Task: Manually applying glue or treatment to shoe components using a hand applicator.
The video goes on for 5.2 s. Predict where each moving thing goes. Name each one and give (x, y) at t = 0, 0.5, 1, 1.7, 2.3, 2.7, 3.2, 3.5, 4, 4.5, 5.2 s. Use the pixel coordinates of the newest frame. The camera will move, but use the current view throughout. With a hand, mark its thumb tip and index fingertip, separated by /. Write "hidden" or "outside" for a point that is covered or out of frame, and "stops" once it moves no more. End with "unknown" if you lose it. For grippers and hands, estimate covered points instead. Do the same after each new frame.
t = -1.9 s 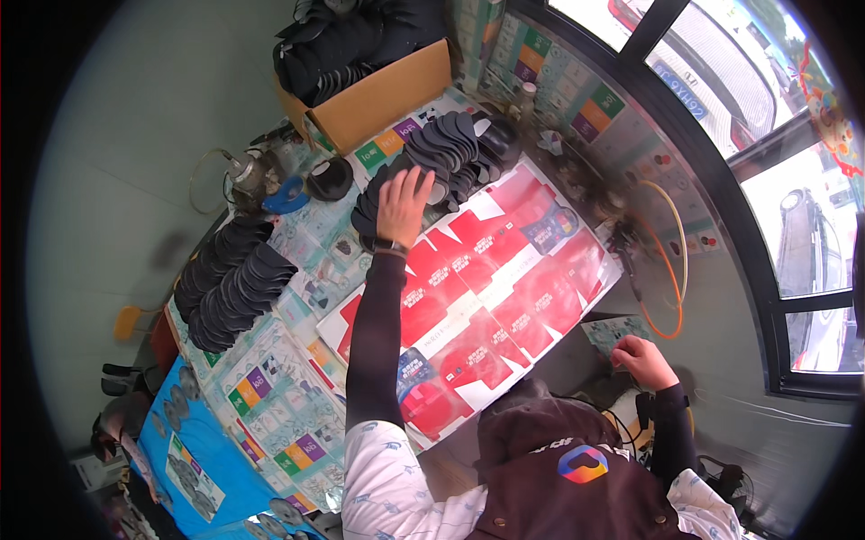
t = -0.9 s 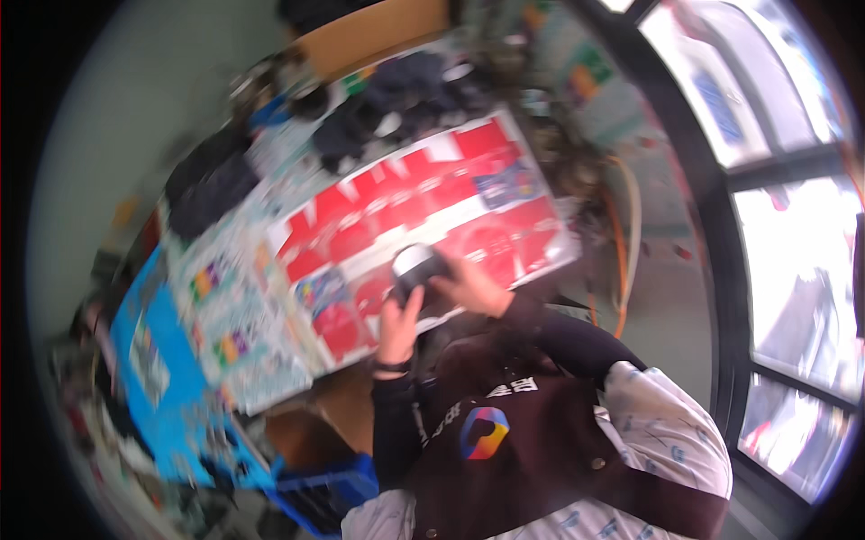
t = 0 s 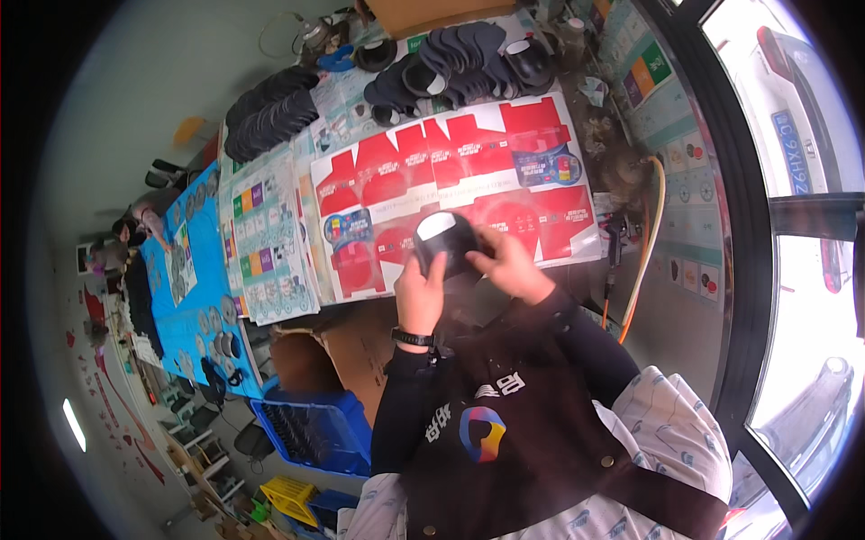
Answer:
black shoe toe cap with white patch: (445, 242) (435, 259) (369, 374) (407, 229) (393, 216) stops
black spray gun with hoses: (615, 232) (612, 228) (610, 224) (462, 251) (384, 215) (373, 206) (376, 199) (384, 202) (380, 215) (392, 215) (393, 222)
left hand: (442, 254)/(429, 257) (426, 277)/(418, 272) (358, 374)/(362, 372) (394, 229)/(392, 232) (384, 219)/(378, 218) (377, 220)/(380, 219) (377, 219)/(383, 220) (383, 218)/(385, 216) (375, 216)/(379, 215) (378, 217)/(378, 216) (385, 214)/(380, 213)
right hand: (468, 258)/(464, 228) (499, 260)/(486, 233) (603, 235)/(624, 214) (478, 273)/(472, 261) (400, 228)/(404, 218) (389, 212)/(394, 211) (388, 206)/(392, 204) (399, 208)/(403, 206) (392, 219)/(400, 220) (405, 223)/(409, 221) (409, 228)/(412, 224)

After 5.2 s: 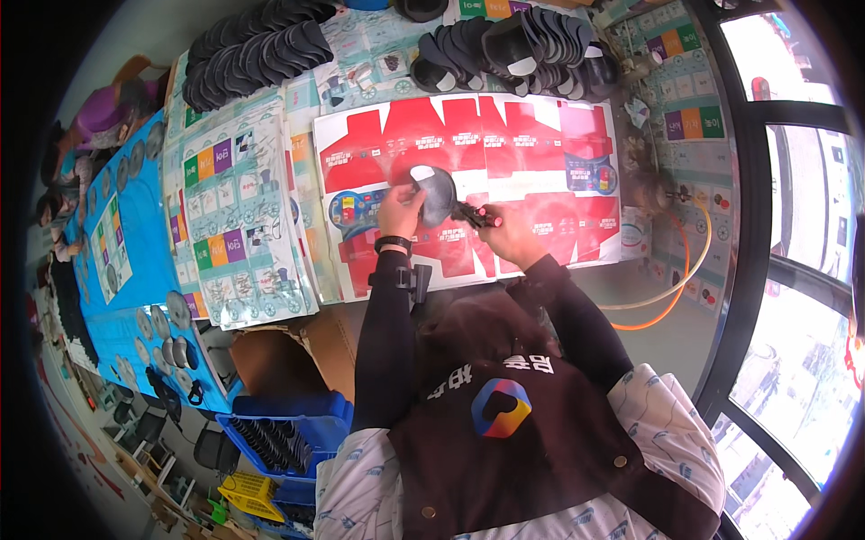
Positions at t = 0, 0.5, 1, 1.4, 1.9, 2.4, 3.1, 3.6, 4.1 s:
black spray gun with hoses: (473, 215) (479, 215) (482, 211) (484, 205) (485, 201) (485, 202) (485, 207) (476, 216) (474, 215)

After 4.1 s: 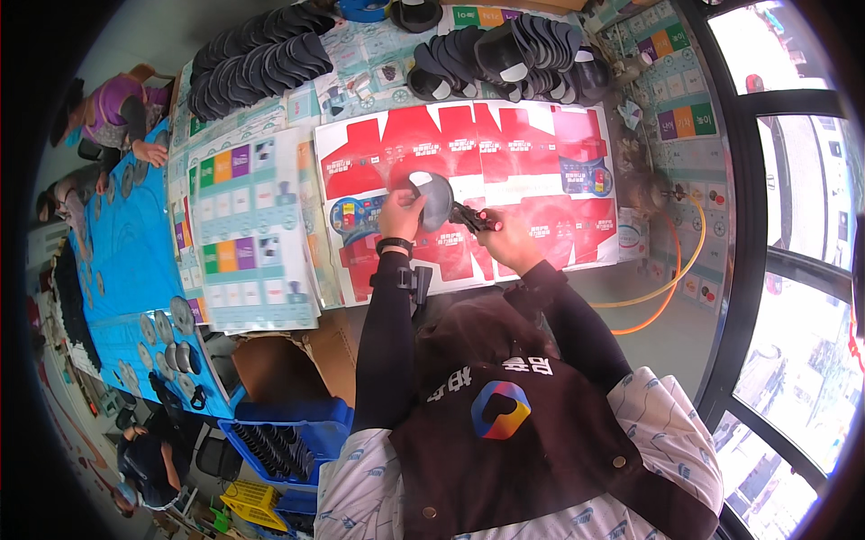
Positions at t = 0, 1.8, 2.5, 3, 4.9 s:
black spray gun with hoses: (472, 217) (449, 189) (449, 188) (462, 197) (459, 191)
printed sheet with train pictures: (250, 229) (250, 229) (260, 233) (272, 226) (242, 230)
left hand: (422, 197)/(408, 193) (345, 244)/(345, 241) (323, 300)/(323, 300) (314, 306)/(322, 303) (358, 375)/(359, 378)
right hand: (483, 232)/(481, 224) (456, 204)/(449, 196) (459, 201)/(453, 197) (465, 214)/(463, 205) (471, 214)/(464, 208)

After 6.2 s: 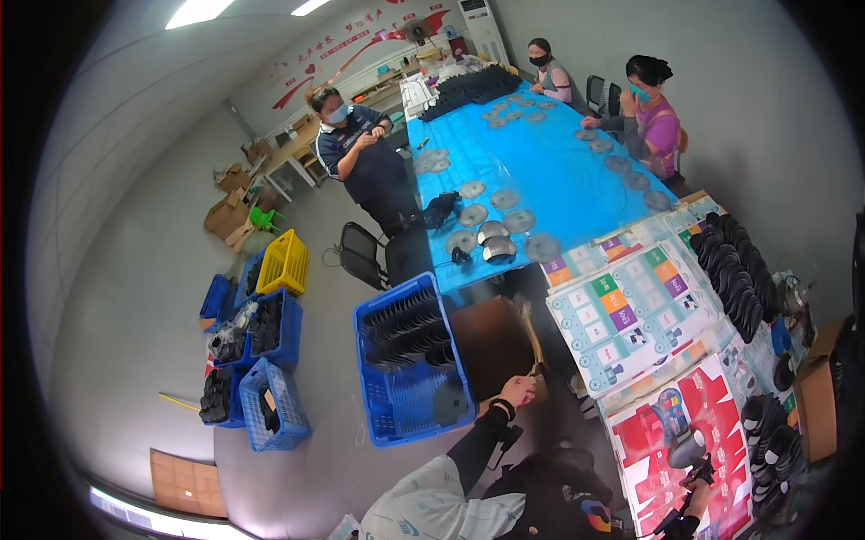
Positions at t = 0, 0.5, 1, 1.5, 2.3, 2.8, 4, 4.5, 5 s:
black spray gun with hoses: (700, 472) (705, 468) (707, 466) (710, 469) (710, 467) (707, 469) (706, 464) (704, 451) (701, 464)
left hand: (528, 381)/(530, 379) (538, 396)/(541, 396) (555, 399)/(557, 400) (576, 394)/(575, 396) (493, 400)/(469, 373) (531, 396)/(533, 379) (556, 441)/(552, 434) (566, 432)/(565, 424) (683, 286)/(684, 229)
right hand: (694, 485)/(695, 478) (700, 479)/(702, 470) (703, 479)/(704, 469) (705, 481)/(706, 472) (705, 482)/(706, 470) (704, 482)/(705, 472) (699, 474)/(694, 473) (696, 461)/(693, 462) (695, 471)/(692, 472)

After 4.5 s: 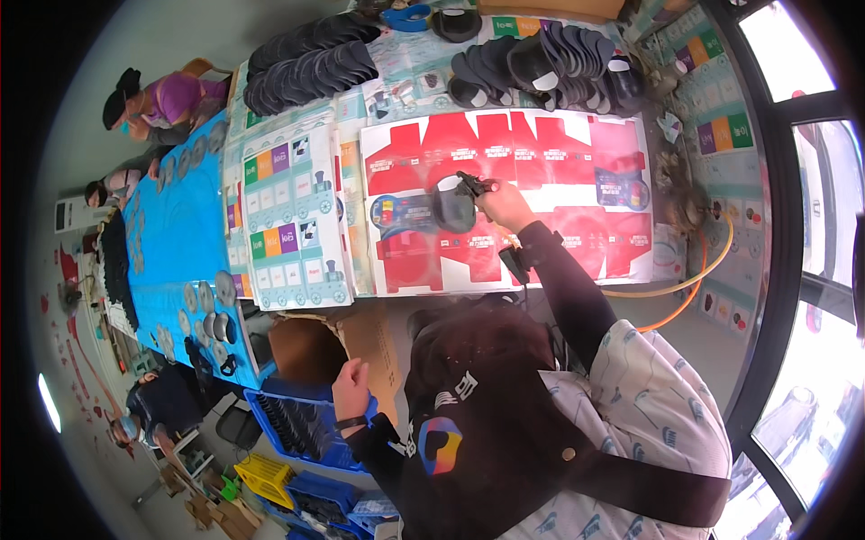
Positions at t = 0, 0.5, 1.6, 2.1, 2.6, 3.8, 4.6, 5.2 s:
black spray gun with hoses: (474, 185) (493, 190) (490, 189) (490, 187) (496, 186) (473, 200) (476, 201) (482, 202)
left hand: (363, 366)/(358, 360) (152, 377)/(114, 393) (338, 374)/(331, 350) (336, 361)/(328, 341) outside (395, 369)/(394, 364) (401, 371)/(403, 366) (382, 279)/(384, 276)
right hand: (481, 201)/(481, 203) (498, 202)/(499, 204) (502, 198)/(492, 192) (504, 199)/(493, 191) (514, 192)/(508, 191) (485, 210)/(481, 211) (485, 212)/(488, 214) (493, 212)/(490, 209)

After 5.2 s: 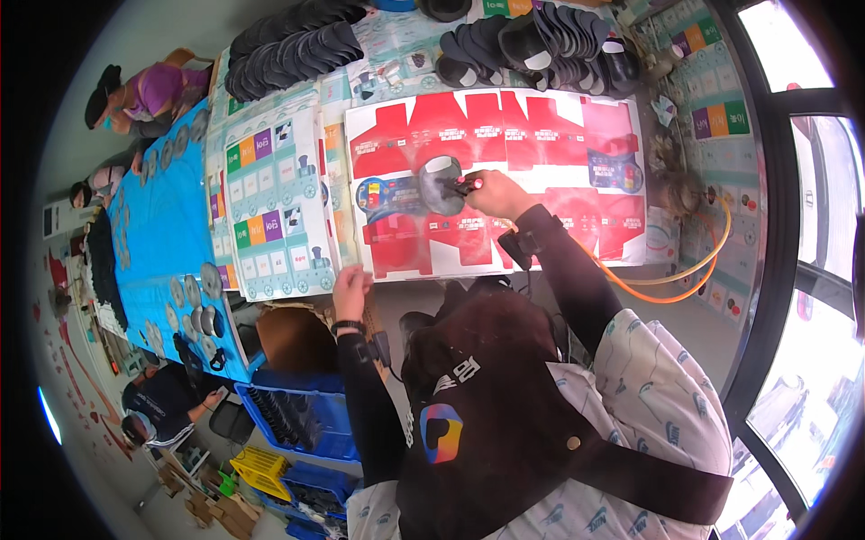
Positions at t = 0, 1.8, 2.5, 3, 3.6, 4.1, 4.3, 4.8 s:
black shoe toe cap with white patch: (457, 73) (457, 73) (458, 74) (439, 70) (411, 308) (450, 216) (455, 201) (458, 203)
black spray gun with hoses: (464, 185) (585, 216) (635, 257) (635, 258) (605, 225) (539, 213) (512, 209) (476, 193)
left hand: (362, 269)/(365, 266) (282, 163)/(287, 159) (455, 81)/(466, 70) (422, 62)/(420, 58) (400, 294)/(398, 279) (437, 218)/(420, 205) (448, 203)/(434, 191) (436, 205)/(434, 201)
right hand: (475, 195)/(472, 192) (585, 238)/(577, 216) (637, 281)/(630, 261) (638, 283)/(632, 263) (613, 246)/(603, 231) (550, 236)/(541, 217) (523, 227)/(517, 211) (486, 203)/(483, 193)

